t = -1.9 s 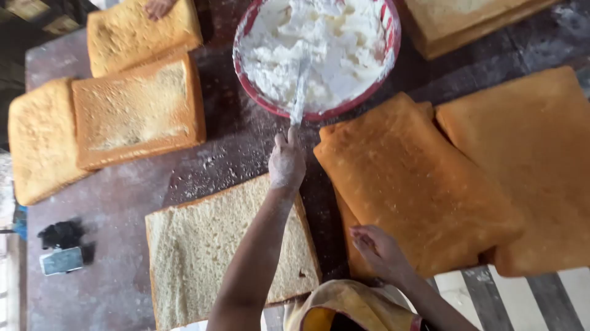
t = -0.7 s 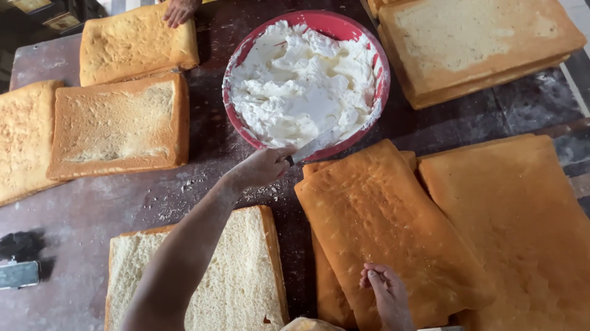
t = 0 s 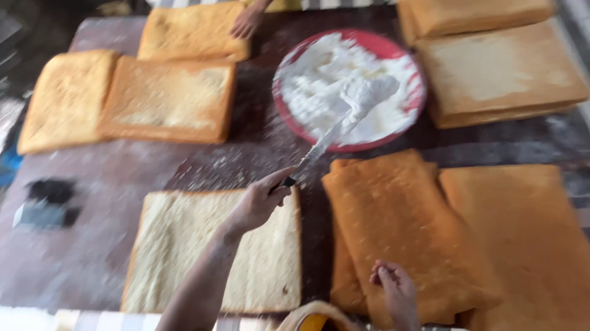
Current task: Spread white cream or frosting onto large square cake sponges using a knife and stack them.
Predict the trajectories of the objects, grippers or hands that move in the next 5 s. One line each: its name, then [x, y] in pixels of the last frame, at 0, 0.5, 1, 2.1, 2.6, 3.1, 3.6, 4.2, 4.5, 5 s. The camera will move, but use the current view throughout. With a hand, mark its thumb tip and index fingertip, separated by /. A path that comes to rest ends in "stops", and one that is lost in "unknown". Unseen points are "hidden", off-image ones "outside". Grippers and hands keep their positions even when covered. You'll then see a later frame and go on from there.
long knife with black handle: [316, 153] [161, 308] [162, 298] [187, 302] [252, 283] [224, 274] [254, 265] [242, 267] [290, 275] [313, 174]
left hand: [289, 192]/[292, 167] outside outside/[143, 319] outside/[197, 330] [258, 327]/[253, 312] [229, 316]/[223, 299] [256, 299]/[251, 283] [248, 310]/[243, 292] [278, 321]/[276, 299] [284, 210]/[291, 192]
right hand: [383, 270]/[379, 264] [327, 294]/[324, 287] [300, 305]/[311, 293] [318, 253]/[307, 232] [302, 218]/[304, 198] [306, 210]/[300, 194] [305, 204]/[298, 192] [323, 208]/[304, 199] [333, 221]/[302, 215] [362, 243]/[332, 230]

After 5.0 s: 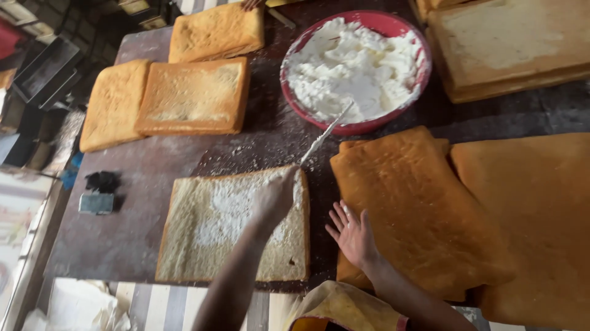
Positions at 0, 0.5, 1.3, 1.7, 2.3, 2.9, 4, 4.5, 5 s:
long knife with black handle: [313, 147] [337, 120] [292, 193] [192, 252] [161, 242] [157, 219] [208, 232] [205, 264] [244, 259]
left hand: [289, 181]/[295, 166] [308, 129]/[320, 128] [277, 232]/[279, 214] [184, 295]/[188, 271] [154, 271]/[154, 260] [142, 250]/[152, 230] [206, 266]/[209, 250] [203, 295]/[202, 279] [235, 292]/[238, 277]
right hand: [367, 210]/[341, 201] [420, 215]/[387, 200] [417, 221]/[385, 204] [305, 269]/[303, 232] [283, 303]/[279, 274] [269, 293]/[275, 269] [352, 248]/[357, 232] [363, 238]/[366, 222] [342, 232]/[343, 220]

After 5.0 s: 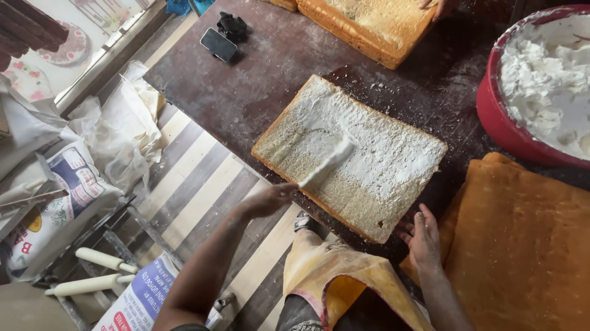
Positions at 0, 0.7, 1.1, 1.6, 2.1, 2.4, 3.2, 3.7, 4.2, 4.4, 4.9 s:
long knife with black handle: [313, 176] [255, 169] [255, 168] [247, 120] [214, 146] [213, 152] [276, 200] [302, 197] [288, 155] [313, 175] [334, 177]
left hand: [292, 198]/[297, 187] [229, 200]/[240, 186] [231, 189]/[246, 178] [214, 138]/[232, 128] [185, 167]/[197, 156] [184, 170]/[196, 160] [241, 221]/[253, 213] [276, 221]/[284, 207] [272, 172]/[278, 164] [286, 194]/[294, 181] [316, 193]/[323, 185]
right hand: [419, 215]/[420, 205] [427, 206]/[422, 197] [430, 214]/[427, 206] [422, 232]/[421, 225] [418, 253]/[417, 245] [412, 241]/[411, 233] [397, 227]/[391, 216] [392, 216]/[396, 206] [402, 209]/[403, 190] [408, 209]/[408, 190] [413, 195]/[409, 177]

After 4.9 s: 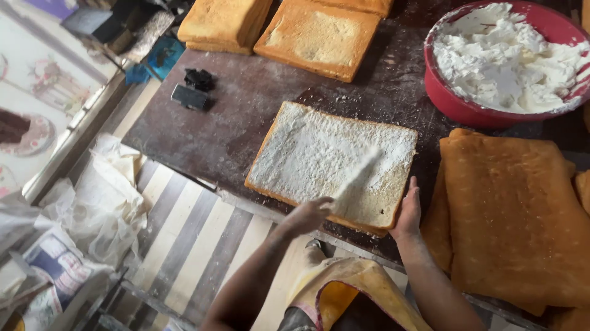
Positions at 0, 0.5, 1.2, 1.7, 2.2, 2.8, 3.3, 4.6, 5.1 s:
long knife with black handle: [342, 191] [319, 241] [326, 227] [353, 227] [282, 229] [348, 189] [459, 75] [406, 152] [337, 214]
left hand: [330, 210]/[333, 201] [297, 284]/[302, 266] [303, 255]/[311, 235] [336, 249]/[340, 241] [273, 259]/[273, 246] [331, 221]/[334, 205] [447, 87]/[459, 78] [384, 163]/[389, 153] [305, 232]/[317, 222]
right hand: [419, 188]/[409, 175] [420, 191]/[410, 180] [430, 195]/[410, 180] [427, 195]/[407, 181] [425, 194]/[406, 180] [422, 199]/[405, 187] [407, 199]/[401, 189] [413, 204]/[398, 198] [427, 221]/[397, 206]

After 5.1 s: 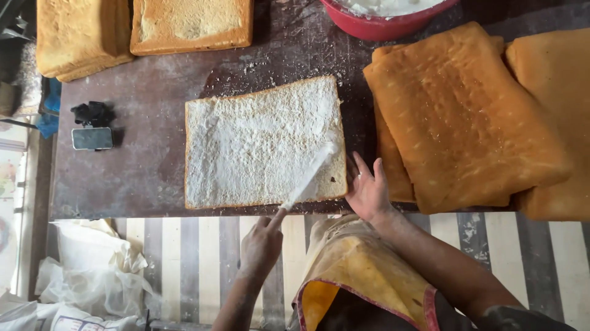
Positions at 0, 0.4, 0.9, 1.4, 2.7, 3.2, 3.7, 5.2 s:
long knife with black handle: [296, 193] [300, 202] [313, 176] [307, 192] [305, 232] [319, 226] [314, 228] [297, 206]
left hand: [273, 228]/[281, 211] [283, 237]/[290, 220] [295, 218]/[301, 199] [280, 216]/[291, 197] [286, 277]/[289, 253] [308, 272]/[309, 246] [306, 274]/[306, 252] [288, 242]/[293, 221]
right hand: [381, 158]/[351, 153] [395, 157]/[358, 149] [396, 153]/[359, 144] [395, 152]/[360, 143] [376, 168]/[355, 164] [382, 159]/[352, 159] [380, 154]/[350, 156] [378, 147]/[353, 152]

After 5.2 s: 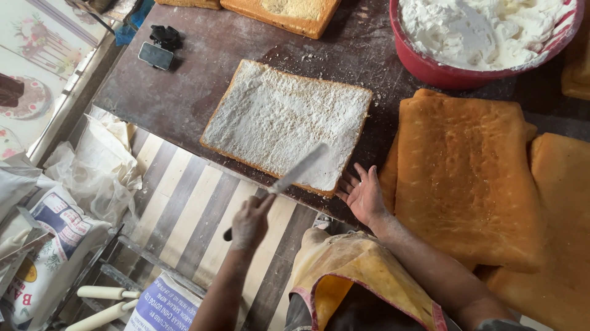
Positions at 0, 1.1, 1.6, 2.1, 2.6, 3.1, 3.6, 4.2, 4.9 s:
long knife with black handle: [284, 182] [289, 164] [294, 156] [318, 86] [408, 34] [306, 69] [271, 124] [317, 132] [255, 130]
left hand: [261, 207]/[275, 193] [264, 185]/[276, 173] [275, 189]/[277, 180] [291, 116]/[304, 98] [384, 23]/[383, 28] [274, 85]/[284, 72] [249, 149]/[259, 135] [301, 160]/[311, 145] [235, 154]/[245, 139]
right hand: [376, 166]/[355, 164] [378, 179]/[361, 171] [372, 182]/[363, 171] [372, 165]/[366, 155] [357, 166]/[353, 158] [365, 165]/[362, 157] [373, 168]/[373, 160] [372, 158]/[370, 148] [376, 155]/[371, 145]

